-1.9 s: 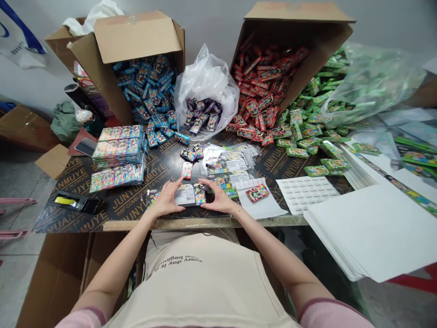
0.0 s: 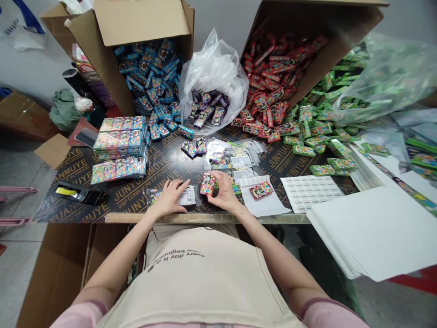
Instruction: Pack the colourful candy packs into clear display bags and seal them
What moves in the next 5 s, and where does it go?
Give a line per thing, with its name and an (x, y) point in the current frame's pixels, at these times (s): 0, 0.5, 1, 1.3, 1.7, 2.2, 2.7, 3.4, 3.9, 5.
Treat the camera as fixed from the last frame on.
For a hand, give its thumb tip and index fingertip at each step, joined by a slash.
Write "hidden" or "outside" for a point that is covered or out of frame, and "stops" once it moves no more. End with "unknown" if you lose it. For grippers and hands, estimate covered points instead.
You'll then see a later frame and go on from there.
clear display bag with printed card: (175, 196) (180, 191) (184, 190) (180, 192) (181, 193) (175, 194) (174, 191) (203, 183) (203, 190) (209, 191)
green candy pack: (303, 150) (303, 150) (303, 150) (305, 150) (247, 162) (200, 182) (203, 190) (201, 160) hidden hidden
left hand: (189, 207)/(190, 179) (188, 203)/(189, 173) (194, 196)/(191, 170) (190, 197)/(191, 175) (203, 186)/(200, 171) (200, 178)/(196, 183) (182, 202)/(183, 172) (195, 172)/(195, 169) (194, 165)/(196, 168) (205, 171)/(201, 173)
right hand: (208, 194)/(207, 173) (206, 199)/(206, 178) (235, 169)/(239, 156) (297, 145)/(316, 143) (263, 152)/(249, 162) (204, 194)/(205, 169) (204, 199)/(202, 179) (212, 155)/(218, 150) (216, 163)/(218, 159) (213, 168)/(215, 170)

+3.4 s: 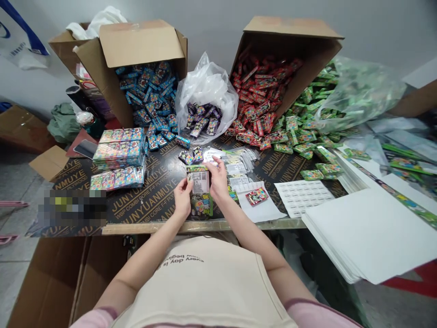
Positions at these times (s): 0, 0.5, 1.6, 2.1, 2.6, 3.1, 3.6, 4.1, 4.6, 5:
clear display bag with printed card: (200, 190) (201, 196) (206, 197) (209, 198) (208, 198) (205, 198) (206, 197) (181, 189) (196, 194) (204, 198)
left hand: (192, 180)/(192, 177) (192, 173)/(193, 176) (201, 179)/(198, 181) (204, 182)/(205, 185) (204, 182)/(205, 184) (203, 184)/(203, 187) (201, 184)/(204, 183) (185, 206)/(199, 193) (199, 181)/(199, 169) (198, 182)/(199, 177)
right hand: (207, 164)/(213, 159) (211, 171)/(213, 167) (209, 176)/(211, 177) (244, 180)/(242, 178) (246, 184)/(246, 186) (205, 179)/(208, 181) (207, 174)/(209, 170) (235, 189)/(233, 191) (228, 178)/(230, 170) (209, 177)/(210, 169)

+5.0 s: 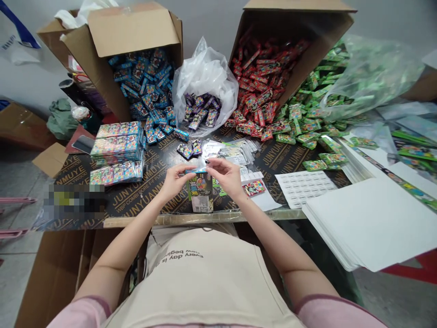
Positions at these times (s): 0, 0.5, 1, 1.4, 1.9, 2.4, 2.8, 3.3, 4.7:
clear display bag with printed card: (200, 190) (195, 191) (195, 192) (195, 193) (191, 193) (192, 193) (146, 176) (119, 169) (113, 170)
left hand: (195, 174)/(196, 169) (195, 179)/(196, 176) (190, 179)/(192, 181) (193, 181)/(196, 180) (188, 178)/(188, 179) (194, 182)/(189, 176) (142, 183)/(145, 174) (114, 183)/(108, 166) (164, 188)/(163, 180)
right hand: (206, 169)/(207, 161) (203, 174)/(204, 166) (204, 177)/(202, 171) (209, 177)/(205, 171) (186, 174)/(194, 177) (190, 171)/(194, 165) (203, 167)/(202, 167) (186, 200)/(183, 200) (225, 197)/(214, 176)

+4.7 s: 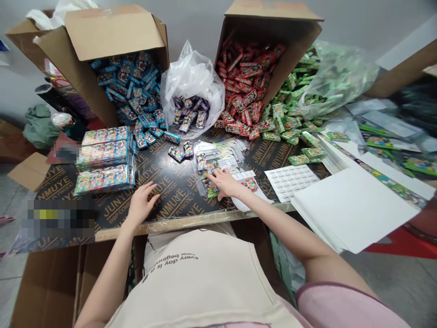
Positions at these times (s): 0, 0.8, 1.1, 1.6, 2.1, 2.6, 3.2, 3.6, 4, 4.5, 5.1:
clear display bag with printed card: (218, 187) (206, 185) (204, 186) (205, 195) (180, 190) (178, 198) (181, 199) (185, 196) (188, 180) (193, 193) (192, 196)
left hand: (158, 194)/(157, 185) (184, 198)/(182, 186) (186, 196)/(183, 183) (181, 199)/(178, 187) (174, 177)/(188, 174) (180, 187)/(190, 187) (187, 187)/(191, 184) (179, 181)/(177, 190) (186, 190)/(183, 186) (188, 181)/(190, 179) (191, 186)/(191, 183)
right hand: (220, 198)/(208, 177) (199, 185)/(198, 186) (202, 195)/(194, 177) (203, 196)/(202, 181) (185, 175)/(191, 168) (181, 176)/(190, 172) (191, 174)/(193, 165) (185, 183)/(185, 181) (191, 189)/(189, 182) (202, 162)/(197, 167) (201, 177)/(199, 176)

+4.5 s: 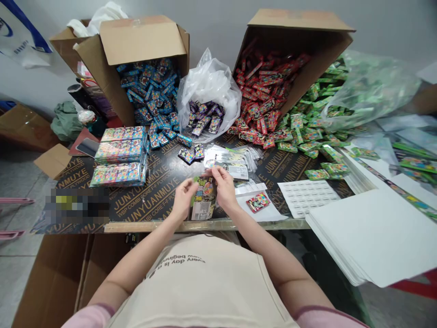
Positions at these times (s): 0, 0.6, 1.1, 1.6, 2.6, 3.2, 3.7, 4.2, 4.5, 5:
clear display bag with printed card: (203, 196) (203, 199) (202, 201) (198, 199) (162, 200) (175, 200) (175, 198) (174, 199) (174, 201) (174, 194)
blue candy pack: (184, 139) (184, 139) (184, 139) (184, 139) (176, 187) (203, 196) (201, 199) (202, 201) (199, 202) hidden
left hand: (199, 184)/(200, 182) (201, 189)/(202, 187) (201, 187)/(202, 189) (190, 187)/(192, 188) (176, 185)/(179, 186) (180, 215)/(187, 189) (183, 211)/(184, 181) (180, 213)/(182, 182) (182, 213)/(183, 183) (184, 207)/(179, 177)
right hand: (215, 166)/(208, 171) (212, 182)/(210, 180) (210, 186)/(208, 187) (207, 187)/(200, 181) (177, 204)/(172, 179) (203, 203)/(201, 185) (203, 211)/(199, 189) (204, 214)/(198, 189) (199, 214)/(195, 190) (204, 176)/(210, 154)

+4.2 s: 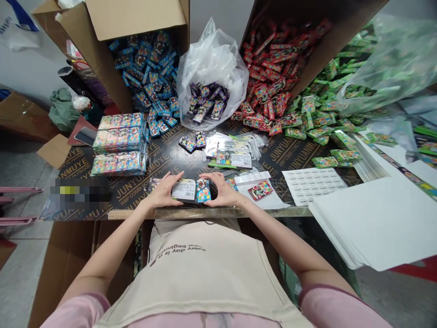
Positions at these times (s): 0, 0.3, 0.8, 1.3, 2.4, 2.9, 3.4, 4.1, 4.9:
clear display bag with printed card: (175, 189) (175, 190) (175, 184) (170, 181) (178, 182) (178, 181) (171, 185) (179, 179) (189, 181)
red candy pack: hidden hidden hidden hidden (271, 110) (222, 152) (204, 180) (205, 180) (216, 180)
left hand: (181, 202)/(183, 171) (183, 202)/(183, 173) (185, 196)/(179, 166) (181, 191)/(172, 161) (186, 189)/(184, 164) (201, 174)/(197, 165) (199, 172)/(200, 175) (187, 192)/(186, 161) (194, 191)/(192, 163)
right hand: (205, 202)/(199, 178) (200, 203)/(195, 179) (205, 164)/(212, 142) (204, 186)/(197, 161) (254, 124)/(265, 112) (231, 152)/(226, 148) (206, 189)/(202, 163) (206, 192)/(203, 166) (210, 193)/(214, 160)

